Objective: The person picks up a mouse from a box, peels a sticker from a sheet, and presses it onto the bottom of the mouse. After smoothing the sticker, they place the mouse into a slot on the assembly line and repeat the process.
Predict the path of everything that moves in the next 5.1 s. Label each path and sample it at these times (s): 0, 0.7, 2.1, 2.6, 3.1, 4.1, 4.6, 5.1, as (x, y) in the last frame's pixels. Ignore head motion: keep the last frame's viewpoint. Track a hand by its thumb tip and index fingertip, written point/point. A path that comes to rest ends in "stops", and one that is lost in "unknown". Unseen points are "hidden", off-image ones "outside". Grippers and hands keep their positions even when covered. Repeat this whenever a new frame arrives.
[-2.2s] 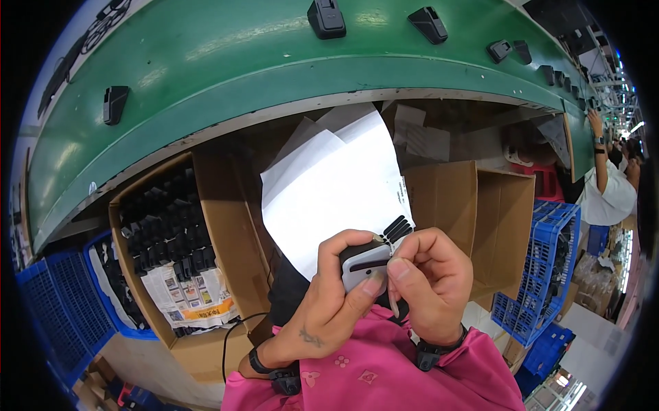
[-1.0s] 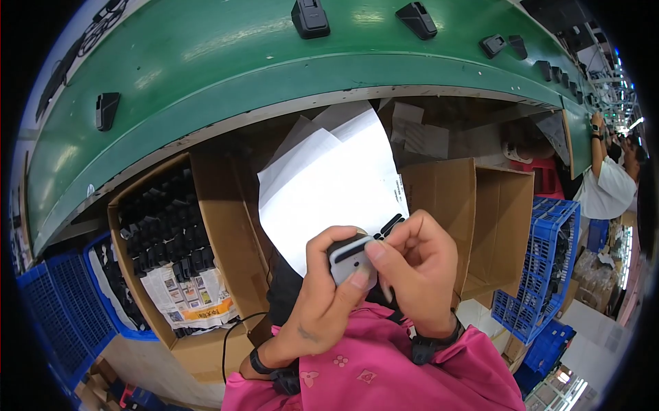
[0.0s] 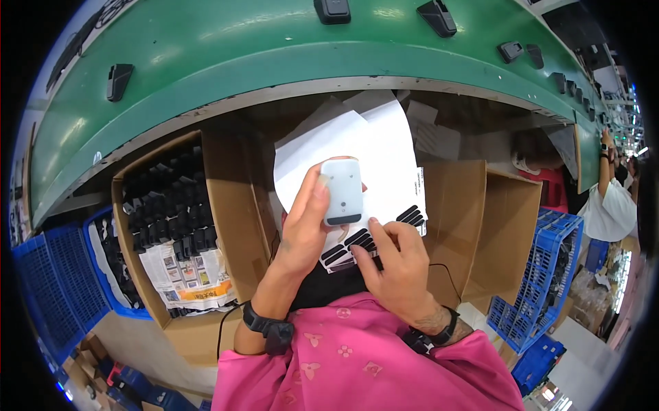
black mouse-like device with grey base: (342, 191) (334, 192) (376, 249) (375, 248) (361, 243) (175, 250) hidden hidden
black mouse-like device with grey base: (119, 81) (119, 81) (119, 81) (119, 81) (119, 81) (119, 81) (82, 106) (324, 196)
black strip sticker: hidden hidden (378, 243) (376, 242) (359, 226) hidden hidden hidden
left hand: (321, 181)/(349, 163) (319, 187)/(337, 162) (386, 271)/(380, 211) (382, 270)/(378, 213) (367, 254)/(362, 210) (176, 252)/(168, 250) (124, 82)/(99, 76) (298, 185)/(305, 145)
right hand: (365, 245)/(374, 223) (389, 260)/(398, 261) (407, 243)/(407, 236) (403, 239)/(405, 234) (397, 216)/(411, 229) (463, 181)/(463, 195) (451, 213)/(450, 218) (404, 224)/(418, 203)

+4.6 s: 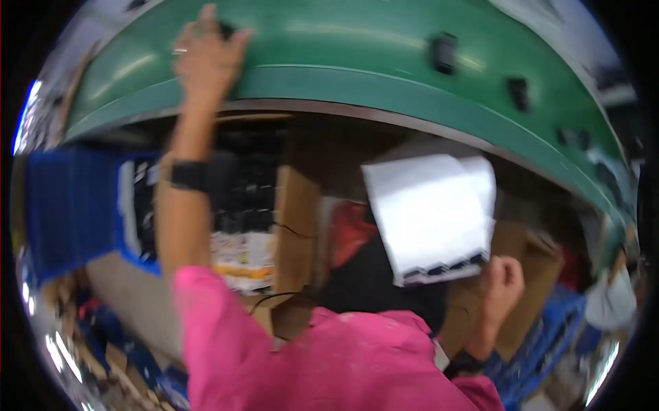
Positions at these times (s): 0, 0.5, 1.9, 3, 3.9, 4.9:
black mouse-like device with grey base: (222, 33) (437, 222) (458, 268) (459, 273) (453, 268) (442, 261)
black strip sticker: hidden hidden (473, 270) (469, 268) (460, 261) (447, 252)
left hand: (243, 37)/(215, 18) (432, 207)/(433, 176) (465, 280)/(470, 244) (467, 281)/(470, 248) (461, 278)/(464, 247) (453, 262)/(456, 235)
right hand: (499, 260)/(496, 264) (462, 260)/(478, 245) (491, 274)/(490, 275) (487, 274)/(485, 271) (483, 261)/(486, 270) (498, 248)/(496, 246)

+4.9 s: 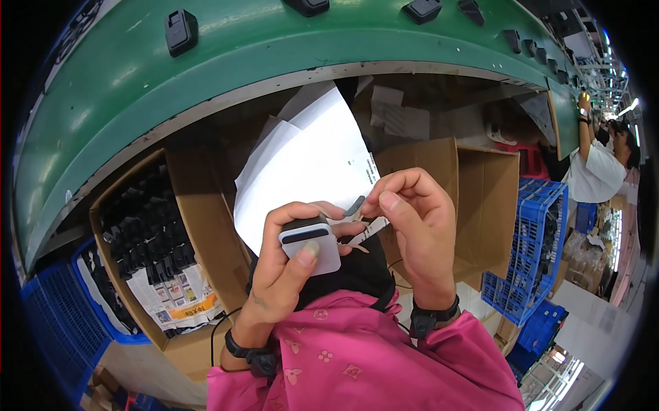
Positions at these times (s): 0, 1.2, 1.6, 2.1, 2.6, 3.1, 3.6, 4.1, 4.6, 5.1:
black mouse-like device with grey base: (310, 246) (319, 264) (296, 251) (300, 258) (323, 233) (331, 250) (345, 261) stops
black strip sticker: (305, 235) (324, 261) (293, 246) (296, 238) (293, 239) hidden hidden hidden hidden hidden
black strip sticker: (355, 207) (365, 227) (338, 198) (359, 196) (373, 177) (383, 215) (352, 255) (348, 257) (345, 258) (342, 257)
left hand: (314, 247)/(316, 207) (336, 285)/(352, 239) (323, 272)/(326, 201) (312, 247)/(318, 213) (316, 252)/(298, 193) (351, 269)/(344, 234) (358, 274)/(350, 238) (357, 274)/(347, 239) stops
right hand: (390, 195)/(388, 193) (366, 248)/(388, 199) (385, 215)/(401, 179) (380, 207)/(381, 210) (346, 251)/(380, 195) (398, 233)/(398, 231) (381, 259)/(386, 263) (375, 260)/(382, 262) (371, 259)/(379, 262) (367, 262)/(374, 260)

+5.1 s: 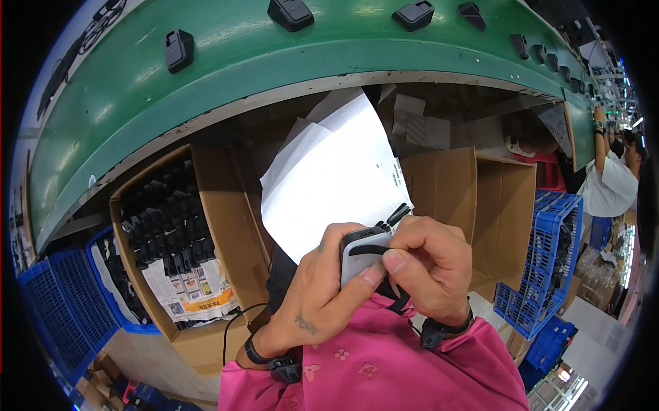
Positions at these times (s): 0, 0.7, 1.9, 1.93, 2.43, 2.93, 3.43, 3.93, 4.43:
black mouse-like device with grey base: (364, 256) (361, 252) (328, 215) (329, 216) (336, 240) (357, 264) (356, 261) (356, 261) (352, 259)
black strip sticker: hidden hidden hidden hidden (381, 251) (360, 262) (358, 257) stops
left hand: (378, 268)/(368, 233) (375, 260)/(360, 229) (336, 213)/(336, 205) (335, 214)/(336, 205) (348, 250)/(340, 213) (369, 276)/(359, 233) (371, 272)/(358, 232) (369, 271)/(354, 231) (363, 270)/(351, 229)
right hand: (390, 255)/(396, 254) (391, 240)/(397, 246) (364, 249)/(370, 228) (364, 249)/(370, 230) (404, 254)/(407, 251) (388, 258)/(395, 255) (387, 253)/(393, 252) (387, 253)/(390, 250) (380, 251)/(384, 250)

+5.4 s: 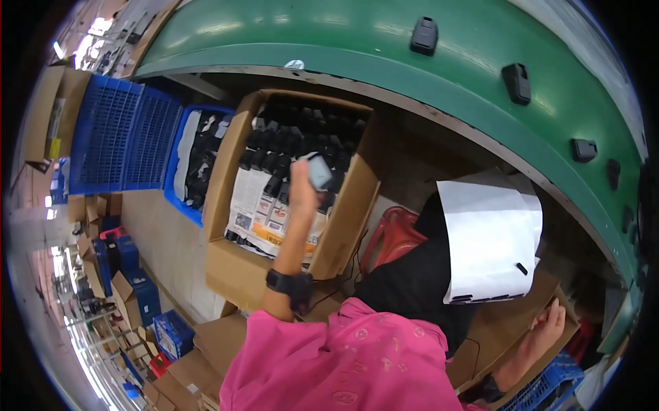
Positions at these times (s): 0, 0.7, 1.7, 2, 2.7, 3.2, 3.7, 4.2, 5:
black mouse-like device with grey base: (424, 36) (424, 36) (480, 230) (472, 254) (482, 300) stops
black strip sticker: (522, 268) (522, 268) (511, 257) (505, 254) (517, 294) (513, 295) stops
left hand: (301, 158)/(318, 168) (253, 180)/(249, 177) (487, 247)/(504, 193) (482, 267)/(493, 230) (493, 306)/(506, 274) (495, 308)/(507, 280) (498, 308)/(508, 282) (496, 307)/(510, 281) (494, 309)/(504, 282)
right hand: (559, 301)/(552, 315) (545, 298)/(539, 311) (503, 266)/(513, 265) (505, 262)/(509, 264) (515, 307)/(517, 307) (514, 308)/(514, 309) (514, 309)/(516, 308) (514, 309)/(516, 308) (509, 305)/(512, 305)

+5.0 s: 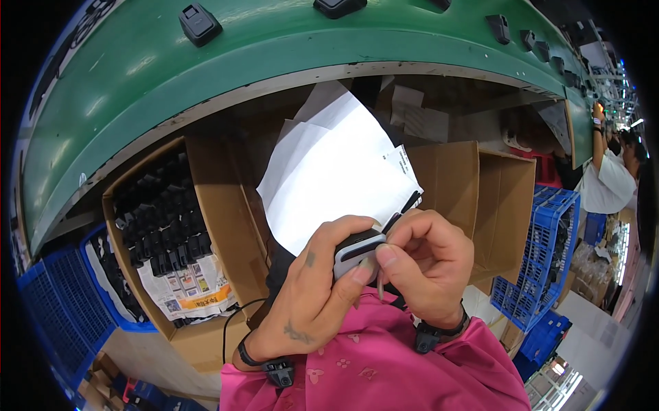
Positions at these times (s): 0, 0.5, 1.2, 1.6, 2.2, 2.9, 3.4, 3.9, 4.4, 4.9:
black mouse-like device with grey base: (358, 257) (345, 258) (326, 201) (332, 192) (350, 231) (365, 248) (363, 246) (363, 246) (362, 248) (354, 250)
black strip sticker: (360, 250) (340, 242) (332, 227) (339, 219) hidden hidden hidden hidden hidden hidden
black strip sticker: hidden hidden hidden (339, 250) (390, 239) (369, 244) (366, 240) (368, 241) (366, 242) (352, 234)
left hand: (367, 267)/(364, 225) (352, 261)/(345, 213) (315, 189)/(334, 162) (308, 181)/(335, 153) (372, 247)/(350, 186) (381, 260)/(368, 212) (379, 256)/(368, 211) (378, 255)/(367, 210) (379, 255)/(364, 210) (367, 257)/(359, 211)
right hand: (386, 249)/(393, 244) (377, 259)/(385, 253) (369, 260)/(377, 236) (350, 261)/(353, 244) (417, 241)/(419, 237) (401, 243)/(405, 238) (399, 238)/(400, 231) (398, 240)/(402, 232) (394, 239)/(398, 231) (394, 225)/(399, 221)

